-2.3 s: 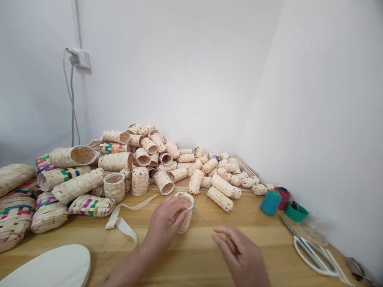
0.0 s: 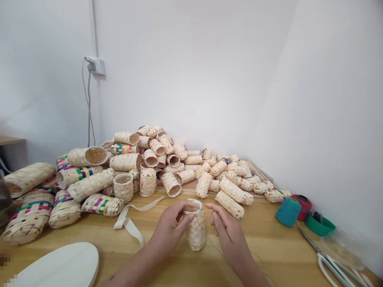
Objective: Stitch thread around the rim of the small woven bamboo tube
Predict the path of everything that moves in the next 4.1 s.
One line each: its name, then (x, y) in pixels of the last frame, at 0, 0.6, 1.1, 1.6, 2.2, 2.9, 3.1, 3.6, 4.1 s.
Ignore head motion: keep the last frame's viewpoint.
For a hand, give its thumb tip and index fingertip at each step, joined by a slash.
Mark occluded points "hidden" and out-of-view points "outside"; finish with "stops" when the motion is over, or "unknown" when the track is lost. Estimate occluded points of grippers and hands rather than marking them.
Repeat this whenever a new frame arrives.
small woven bamboo tube with white rim: (196, 227) (196, 224) (196, 225) (196, 225) (196, 225) (196, 224) (197, 225) (192, 212) (192, 210)
needle with thin thread: (217, 249) (258, 262) stops
left hand: (193, 213)/(196, 211) (194, 214)/(193, 220) (195, 215)/(195, 219) (195, 214)/(195, 219) (196, 215)/(196, 220) (196, 215)/(195, 220) (196, 215)/(196, 220) stops
right hand: (214, 211)/(205, 204) (204, 222)/(197, 222) (205, 220)/(201, 222) (205, 220)/(199, 221) (205, 220)/(199, 220) (205, 220)/(199, 220) (206, 220)/(199, 219) (206, 219)/(200, 224) (204, 220)/(199, 223)

